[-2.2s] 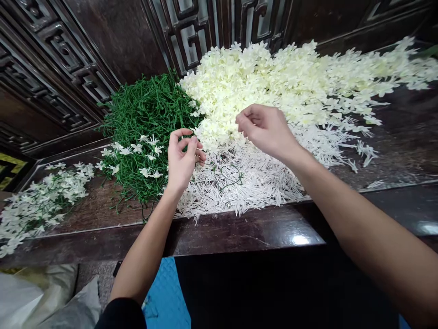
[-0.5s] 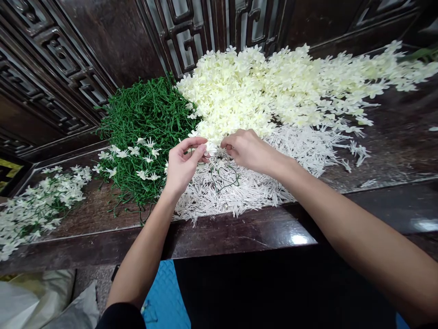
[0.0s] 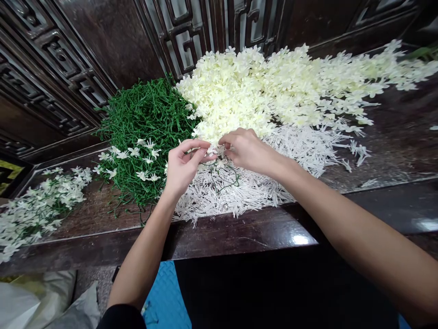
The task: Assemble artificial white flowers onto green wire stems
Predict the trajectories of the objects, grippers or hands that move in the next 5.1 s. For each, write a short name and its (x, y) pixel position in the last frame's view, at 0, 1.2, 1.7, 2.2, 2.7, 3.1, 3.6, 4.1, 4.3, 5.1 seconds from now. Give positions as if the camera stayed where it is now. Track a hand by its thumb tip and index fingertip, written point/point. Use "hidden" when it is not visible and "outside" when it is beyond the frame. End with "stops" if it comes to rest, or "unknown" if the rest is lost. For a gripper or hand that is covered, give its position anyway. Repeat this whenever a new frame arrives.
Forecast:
right hand: (230, 152)/(218, 149) (224, 144)/(221, 143) (223, 146)/(220, 146) (214, 151)/(212, 149) (214, 149)/(210, 148) (215, 148)/(210, 148) (217, 149)/(211, 150) (215, 151)/(210, 153) (216, 150)/(211, 151) (215, 148)/(210, 145)

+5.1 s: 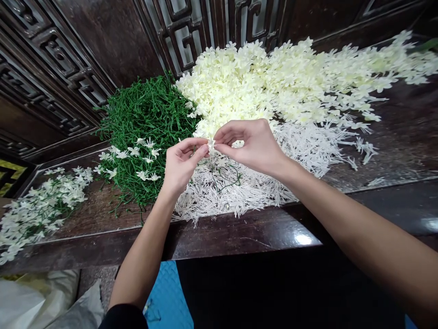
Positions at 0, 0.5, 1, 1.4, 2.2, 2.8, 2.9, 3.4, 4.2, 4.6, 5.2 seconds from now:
green wire stem: (207, 148) (204, 147) (206, 147) (193, 156) (206, 144) (209, 145) (210, 146) (211, 150) (210, 152) (210, 149) (128, 129)
white artificial flower: (211, 144) (208, 141) (211, 144) (211, 144) (211, 142) (212, 144) (213, 145) (213, 147) (212, 149) (212, 148) (127, 118)
white plastic stamen: hidden hidden hidden (209, 162) (217, 140) (218, 144) (218, 144) (216, 147) (214, 150) (213, 147) (127, 115)
left hand: (211, 147)/(210, 143) (213, 148)/(206, 142) (210, 147)/(207, 141) (191, 134)/(192, 131) (210, 148)/(209, 146) (207, 148)/(212, 148) (206, 147)/(212, 148) (204, 152)/(213, 150) (204, 153)/(214, 155) (204, 151)/(213, 151) (161, 125)/(162, 146)
right hand: (216, 147)/(211, 144) (207, 153)/(207, 139) (210, 148)/(213, 148) (205, 166)/(208, 166) (213, 145)/(217, 144) (215, 147)/(215, 149) (217, 148)/(215, 149) (215, 150)/(213, 151) (214, 152)/(211, 157) (214, 150)/(210, 155) (223, 173)/(230, 170)

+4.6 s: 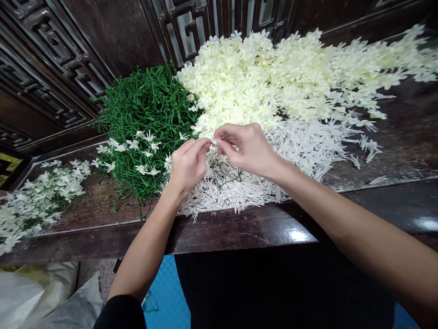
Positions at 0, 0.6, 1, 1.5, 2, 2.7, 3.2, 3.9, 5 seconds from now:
green wire stem: (211, 143) (126, 120) (111, 117) hidden hidden hidden hidden hidden hidden
curved green wire stem: (233, 178) (233, 178) (233, 178) (230, 154) (219, 134) (203, 140) (206, 138) (209, 137) (211, 140)
white artificial flower: (214, 143) (124, 108) (102, 107) hidden hidden hidden hidden hidden hidden
white plastic stamen: (215, 142) (124, 105) (101, 104) hidden hidden hidden hidden hidden hidden
left hand: (205, 145)/(214, 146) (161, 117)/(162, 139) (161, 128)/(148, 123) (168, 124)/(160, 125) (218, 149)/(217, 143) (199, 144)/(196, 130) (202, 142)/(202, 132) (214, 142)/(208, 140) (211, 142)/(209, 141)
right hand: (216, 144)/(211, 149) (223, 169)/(231, 166) (221, 177)/(221, 170) (223, 146)/(218, 138) (215, 143)/(215, 124) (229, 149)/(215, 144) (225, 123)/(220, 107) (222, 146)/(221, 134) (235, 153)/(237, 154)

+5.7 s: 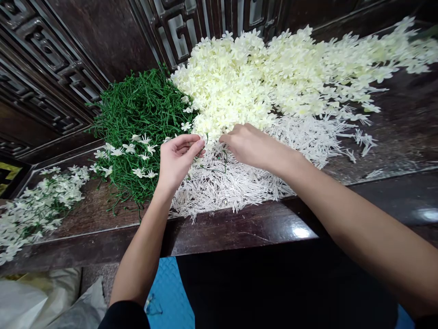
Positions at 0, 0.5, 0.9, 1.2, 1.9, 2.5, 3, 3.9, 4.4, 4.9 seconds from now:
white artificial flower: hidden hidden hidden (217, 137) (211, 138) (210, 143) (208, 142) (208, 143) (209, 139) (205, 138)
right hand: (235, 144)/(224, 152) (228, 146)/(219, 151) (234, 145)/(218, 149) (230, 143)/(218, 142) (212, 141)/(212, 139) (210, 149)/(209, 149) (205, 148)/(208, 145) (210, 146)/(209, 147) (205, 145)/(207, 139) (202, 143)/(208, 144)

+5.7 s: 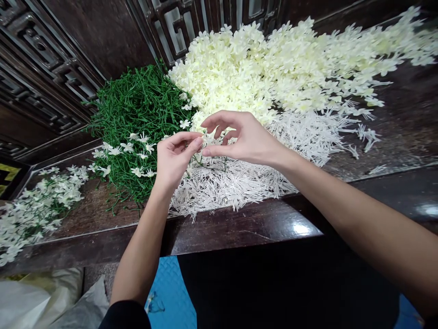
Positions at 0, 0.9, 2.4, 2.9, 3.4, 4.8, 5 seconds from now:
curved green wire stem: (199, 155) (202, 157) (207, 152) (208, 151) (207, 150) (194, 137) (189, 137)
white artificial flower: (207, 136) (208, 140) (210, 141) (210, 143) (209, 143) hidden (182, 127)
left hand: (208, 141)/(203, 137) (206, 141)/(205, 143) (205, 146)/(208, 142) (202, 145)/(206, 149) (200, 147)/(208, 150) (196, 134)/(193, 136) (205, 140)/(194, 131)
right hand: (202, 155)/(200, 131) (203, 148)/(208, 151) (214, 145)/(212, 150) (215, 146)/(214, 153) (215, 148)/(214, 155) (228, 148)/(224, 143) (232, 144)/(220, 139)

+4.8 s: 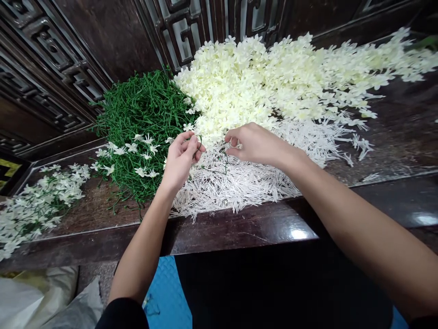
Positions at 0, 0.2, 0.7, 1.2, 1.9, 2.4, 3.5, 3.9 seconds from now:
curved green wire stem: (197, 140) (193, 140) (194, 144) (203, 142) (208, 146) (199, 140) stops
white artificial flower: hidden (185, 130) (187, 132) (192, 140) (199, 143) (186, 137) (190, 142) (187, 142)
white artificial flower: hidden hidden (237, 141) (215, 143) (223, 144) (216, 140) (209, 145) (212, 144)
left hand: (199, 137)/(196, 139) (208, 144)/(197, 134) (214, 149)/(204, 149) (221, 150)/(214, 147) (220, 152)/(214, 155) (211, 145)/(205, 146) (212, 148)/(206, 147) (209, 149)/(203, 143)
right hand: (229, 152)/(225, 147) (233, 148)/(222, 143) (234, 148)/(238, 144) (213, 142)/(211, 141) (227, 151)/(222, 145) (218, 141)/(219, 140) (206, 149)/(210, 147) (209, 149)/(213, 153)

